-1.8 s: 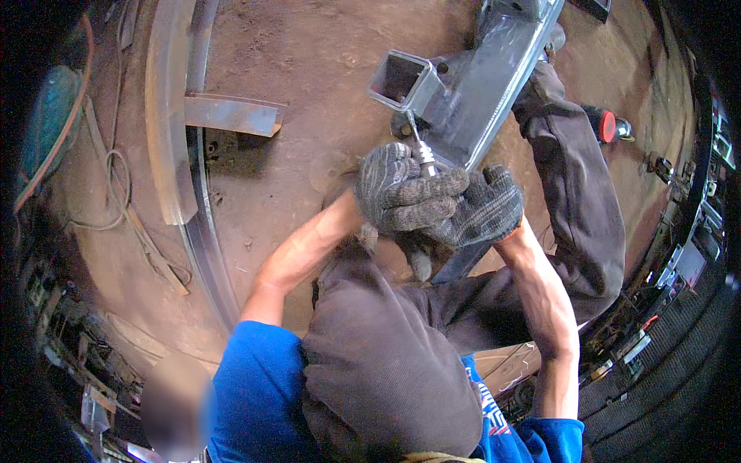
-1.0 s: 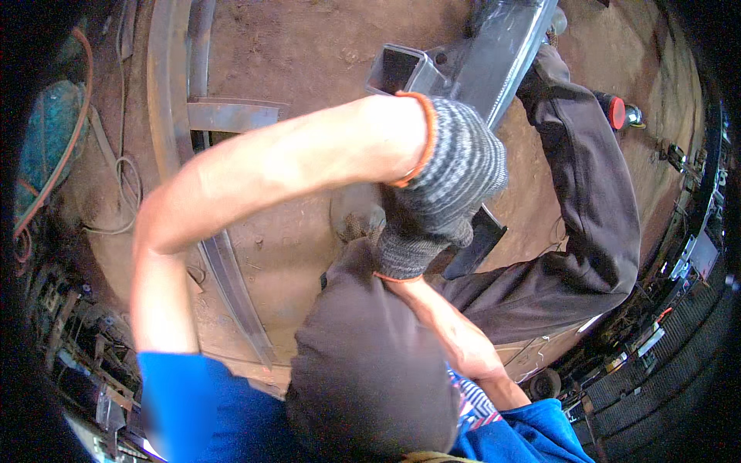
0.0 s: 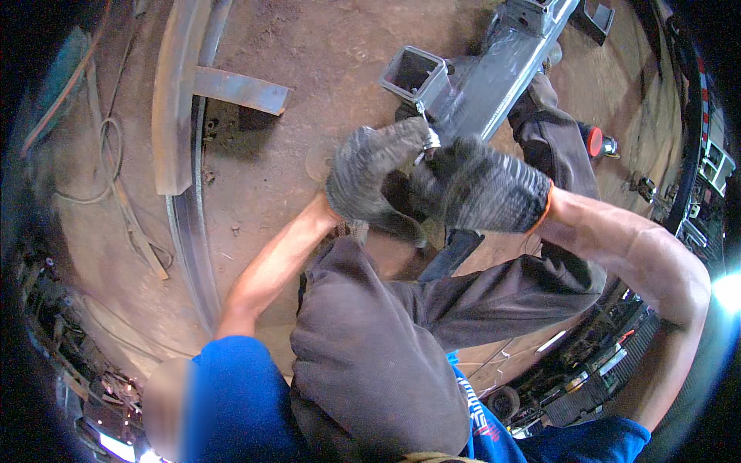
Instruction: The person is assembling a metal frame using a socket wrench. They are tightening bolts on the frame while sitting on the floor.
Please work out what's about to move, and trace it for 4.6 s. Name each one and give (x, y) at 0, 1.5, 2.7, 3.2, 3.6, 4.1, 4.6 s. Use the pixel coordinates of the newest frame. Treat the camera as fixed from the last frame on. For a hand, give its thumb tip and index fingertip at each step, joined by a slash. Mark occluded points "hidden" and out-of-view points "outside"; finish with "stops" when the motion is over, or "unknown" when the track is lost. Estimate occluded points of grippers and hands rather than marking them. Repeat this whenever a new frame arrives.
chrome T-handle tap wrench: (433, 144) (429, 157) (407, 157) (409, 119) (430, 149) stops
left hand: (421, 221)/(424, 138) (379, 187)/(379, 59) (414, 226)/(423, 185) (427, 196)/(449, 160) (418, 212)/(434, 171) (441, 206)/(445, 185) (339, 107)/(354, 89)
right hand: (439, 207)/(419, 193) (416, 216)/(428, 185) (428, 207)/(409, 190) (399, 186)/(411, 163) (420, 194)/(420, 173) (373, 199)/(395, 183) (428, 232)/(410, 209)

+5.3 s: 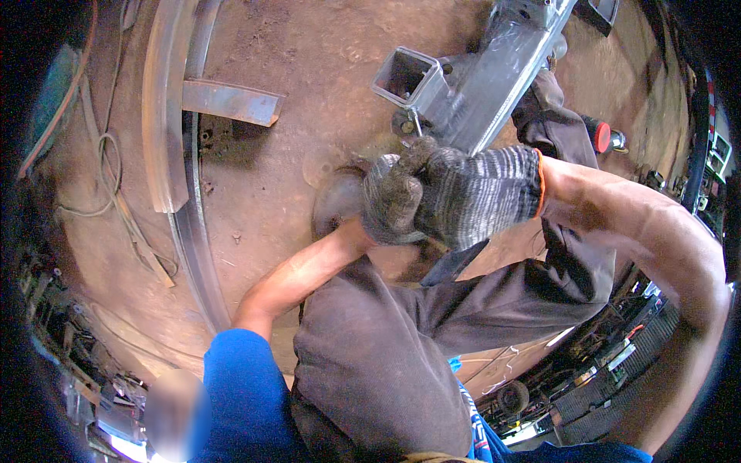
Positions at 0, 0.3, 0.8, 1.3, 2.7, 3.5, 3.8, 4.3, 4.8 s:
chrome T-handle tap wrench: (419, 132) (426, 154) (423, 133) (418, 138) (431, 148) (432, 164) (432, 163) (417, 135) (430, 150)
left hand: (436, 213)/(428, 158) (436, 202)/(419, 149) (444, 204)/(449, 160) (414, 220)/(475, 173) (364, 169)/(376, 158) (419, 235)/(419, 206) (423, 230)/(418, 200) (479, 210)/(460, 204) (344, 176)/(352, 156)
right hand: (413, 227)/(389, 205) (413, 224)/(388, 200) (425, 221)/(396, 202) (407, 205)/(413, 173) (430, 203)/(424, 190) (414, 203)/(437, 186) (400, 210)/(429, 178) (404, 204)/(428, 188) (431, 210)/(418, 201)

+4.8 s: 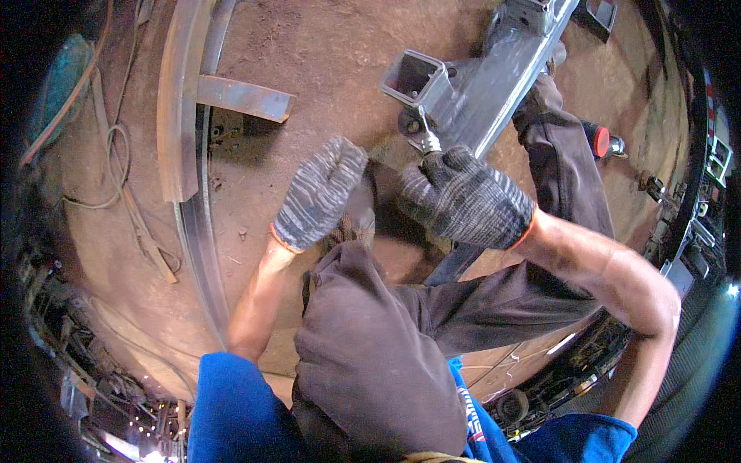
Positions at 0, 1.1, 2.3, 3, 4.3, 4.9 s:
left hand: (349, 173)/(357, 153) (416, 193)/(423, 161) (381, 178)/(392, 153) (432, 222)/(445, 197) (378, 180)/(385, 164) (369, 166)/(383, 167)
right hand: (433, 203)/(421, 194) (417, 226)/(453, 176) (395, 200)/(444, 170) (429, 186)/(425, 176) (460, 188)/(440, 163) (458, 183)/(424, 180)

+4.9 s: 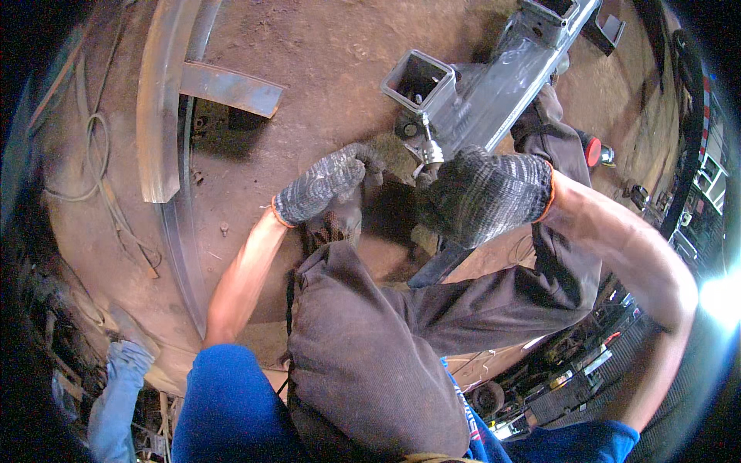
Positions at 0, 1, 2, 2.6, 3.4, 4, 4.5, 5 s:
left hand: (361, 170)/(374, 171) (355, 164)/(365, 164) (340, 163)/(347, 157) (339, 163)/(348, 155) (369, 174)/(378, 159) (409, 169)/(420, 160) (367, 180)/(379, 158) (367, 169)/(376, 156)
right hand: (452, 192)/(418, 189) (428, 214)/(412, 207) (388, 212)/(416, 171) (414, 231)/(440, 185) (447, 212)/(430, 181) (417, 183)/(438, 205) (465, 182)/(433, 222) (433, 178)/(433, 211)

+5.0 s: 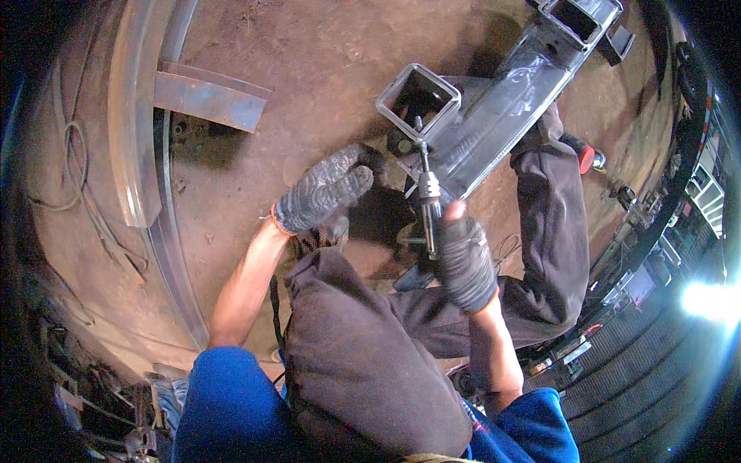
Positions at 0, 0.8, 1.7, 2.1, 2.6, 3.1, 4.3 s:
left hand: (360, 182)/(371, 168) (363, 177)/(368, 166) (341, 183)/(349, 173) (348, 176)/(357, 163) (345, 183)/(350, 167) (345, 176)/(354, 166) (350, 181)/(359, 172)
right hand: (430, 208)/(427, 237) (384, 236)/(432, 235) (394, 268)/(452, 254) (444, 196)/(420, 255) (396, 221)/(411, 226) (465, 231)/(397, 219) (483, 238)/(405, 250)

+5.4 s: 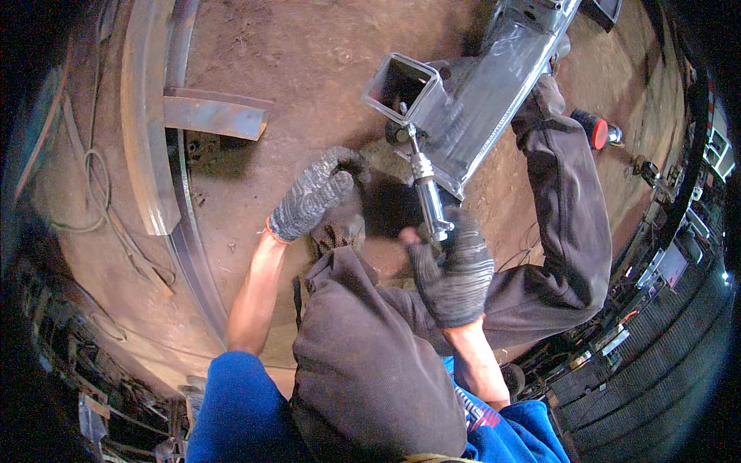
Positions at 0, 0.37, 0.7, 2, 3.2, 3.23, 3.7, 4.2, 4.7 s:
right hand: (409, 236)/(433, 212) (412, 210)/(412, 191) (489, 221)/(393, 245) (478, 210)/(414, 228) (398, 223)/(421, 215) (395, 231)/(419, 230) (411, 216)/(429, 195) (428, 213)/(413, 234) (455, 207)/(412, 241)

